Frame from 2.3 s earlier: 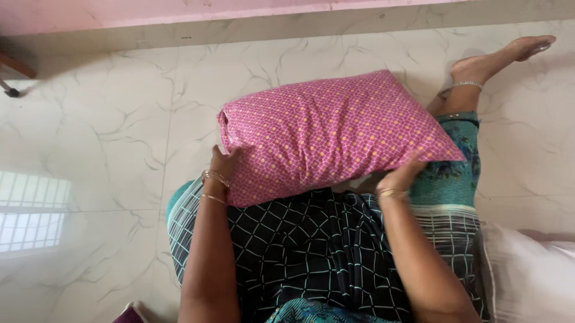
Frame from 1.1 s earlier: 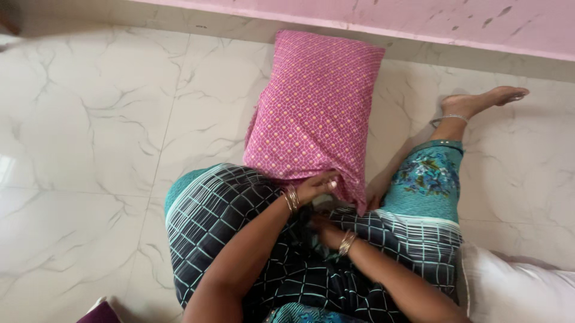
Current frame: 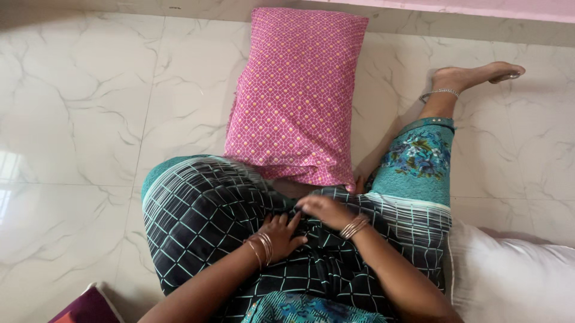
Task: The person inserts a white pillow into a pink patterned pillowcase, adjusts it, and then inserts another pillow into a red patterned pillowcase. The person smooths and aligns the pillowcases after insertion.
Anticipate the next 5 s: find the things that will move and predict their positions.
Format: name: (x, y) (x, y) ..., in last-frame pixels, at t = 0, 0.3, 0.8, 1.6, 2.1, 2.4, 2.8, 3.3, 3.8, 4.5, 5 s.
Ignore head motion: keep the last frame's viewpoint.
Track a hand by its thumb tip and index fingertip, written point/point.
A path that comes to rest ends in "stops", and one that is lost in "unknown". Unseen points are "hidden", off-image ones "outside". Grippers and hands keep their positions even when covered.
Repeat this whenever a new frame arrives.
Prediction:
pillow in pink patterned pillowcase: (296, 97) (296, 97) (301, 100) (314, 97) (317, 101) (317, 101) (311, 94) (311, 109) (311, 112) (412, 128) outside
left hand: (307, 238)/(297, 214) (307, 241)/(290, 236) (288, 196)/(290, 191) (294, 186)/(293, 161) (295, 195)/(287, 185) (291, 193)/(286, 184) (268, 171)/(267, 162) (266, 167)/(255, 166) (265, 149)/(250, 149) (294, 151)/(295, 133) (272, 135)/(271, 126)
right hand: (305, 208)/(301, 208) (295, 224)/(296, 228) (338, 165)/(340, 150) (386, 150)/(385, 144) (361, 157)/(363, 154) (316, 185)/(319, 168) (356, 180)/(366, 176) (359, 167)/(362, 171) (351, 157)/(376, 147) (451, 158)/(455, 149) outside

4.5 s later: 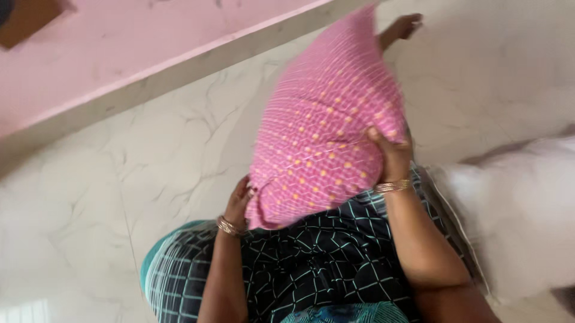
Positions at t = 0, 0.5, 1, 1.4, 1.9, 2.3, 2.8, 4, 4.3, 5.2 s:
pillow in pink patterned pillowcase: (323, 130) outside hidden hidden hidden hidden hidden (467, 218) (467, 218) hidden
red geometric patterned pillowcase: hidden hidden outside outside outside outside outside (219, 169) (222, 169) (182, 165)
purple pillow with leaf print: outside outside outside outside outside outside outside (244, 158) (242, 162) (201, 174)
left hand: (255, 189)/(250, 171) (227, 186)/(225, 177) outside outside outside outside outside (197, 218)/(197, 224) (225, 219)/(221, 219) (239, 212)/(223, 200)
right hand: (378, 134)/(381, 123) outside unknown

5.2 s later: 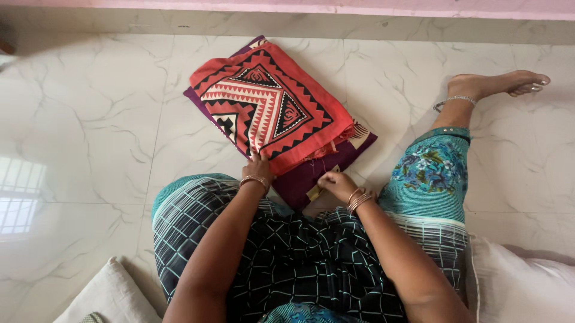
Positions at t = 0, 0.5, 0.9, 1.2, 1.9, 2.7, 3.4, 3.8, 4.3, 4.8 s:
red geometric patterned pillowcase: (268, 108) (272, 109) (296, 146) (295, 147) (295, 148) (290, 148) (292, 158) (309, 167) (316, 199) (341, 137)
left hand: (274, 175)/(263, 156) (284, 179)/(281, 177) (328, 229)/(321, 222) (300, 173)/(296, 166) (305, 193)/(299, 175) (231, 145)/(198, 136) (265, 173)/(254, 163) (249, 165)/(217, 157) (223, 151)/(218, 146) (188, 110)/(184, 114)
right hand: (319, 183)/(319, 183) (335, 167)/(332, 166) (356, 157)/(358, 157) (344, 167)/(343, 166) (301, 235)/(297, 232) (338, 216)/(346, 220) (365, 179)/(392, 162) (385, 187)/(413, 166) (383, 267)/(374, 276) (457, 118)/(474, 93)

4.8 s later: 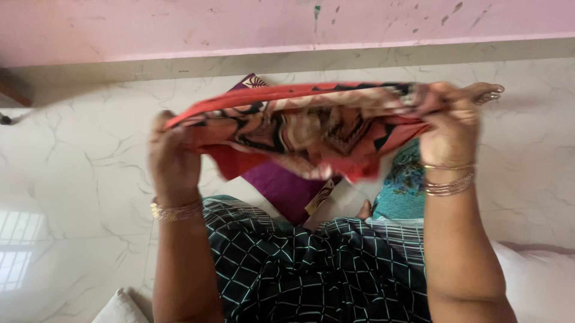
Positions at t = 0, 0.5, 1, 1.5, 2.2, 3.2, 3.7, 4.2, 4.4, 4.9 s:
red geometric patterned pillowcase: (301, 126) (307, 143) (312, 145) (315, 144) (312, 154) (314, 167) (313, 168) (317, 167) stops
left hand: (184, 133)/(181, 137) (251, 172)/(238, 169) (270, 183)/(267, 177) (263, 178)/(258, 177) (244, 171)/(249, 169) (255, 171)/(261, 171) (266, 181)/(265, 178) (275, 197)/(266, 178) (280, 186)/(273, 181) (275, 192)/(278, 180)
right hand: (425, 115)/(435, 91) (368, 169)/(367, 156) (385, 164)/(382, 154) (393, 165)/(392, 156) (375, 169)/(376, 166) (373, 172)/(373, 178) (370, 174)/(366, 170) (374, 178)/(367, 173) (375, 175)/(366, 168) (377, 173)/(376, 163)

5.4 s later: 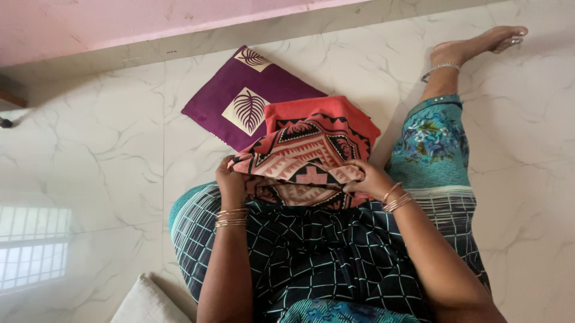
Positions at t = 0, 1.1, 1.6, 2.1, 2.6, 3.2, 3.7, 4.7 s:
red geometric patterned pillowcase: (310, 154) (309, 167) (313, 168) (311, 167) (268, 86) (278, 115) (312, 143) (311, 39)
purple pillow with leaf print: (271, 113) (271, 113) (271, 113) (271, 113) (271, 113) (256, 115) (303, 165) (315, 189)
left hand: (240, 167)/(245, 155) (244, 163)/(249, 157) (254, 170)/(255, 161) (254, 168)/(245, 168) (205, 144)/(201, 138) (251, 162)/(247, 166) (247, 163)/(243, 153) (223, 65)/(205, 45)
right hand: (347, 186)/(346, 164) (360, 178)/(359, 156) (370, 162)/(371, 153) (367, 150)/(366, 143) (353, 70)/(352, 56) (341, 111)/(341, 103) (383, 142)/(374, 140) (398, 34)/(400, 30)

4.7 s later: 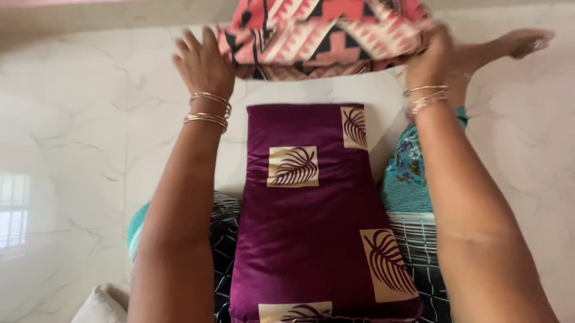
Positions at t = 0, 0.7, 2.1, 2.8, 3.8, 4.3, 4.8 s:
red geometric patterned pillowcase: (325, 38) (321, 31) (313, 47) (306, 66) (307, 102) (306, 102) (332, 70)
purple pillow with leaf print: (316, 206) (316, 206) (317, 180) (319, 182) (325, 217) (331, 213) (364, 207)
left hand: (225, 55)/(206, 30) (239, 35)/(235, 16) (234, 79)/(249, 73) (232, 97)/(226, 93) (250, 155)/(250, 156) (255, 169)/(252, 155) (314, 185)/(306, 171)
right hand: (417, 42)/(420, 38) (399, 23)/(406, 13) (389, 76)/(388, 63) (373, 83)/(378, 84) (365, 160)/(357, 161) (369, 180)/(363, 164) (370, 146)/(367, 108)

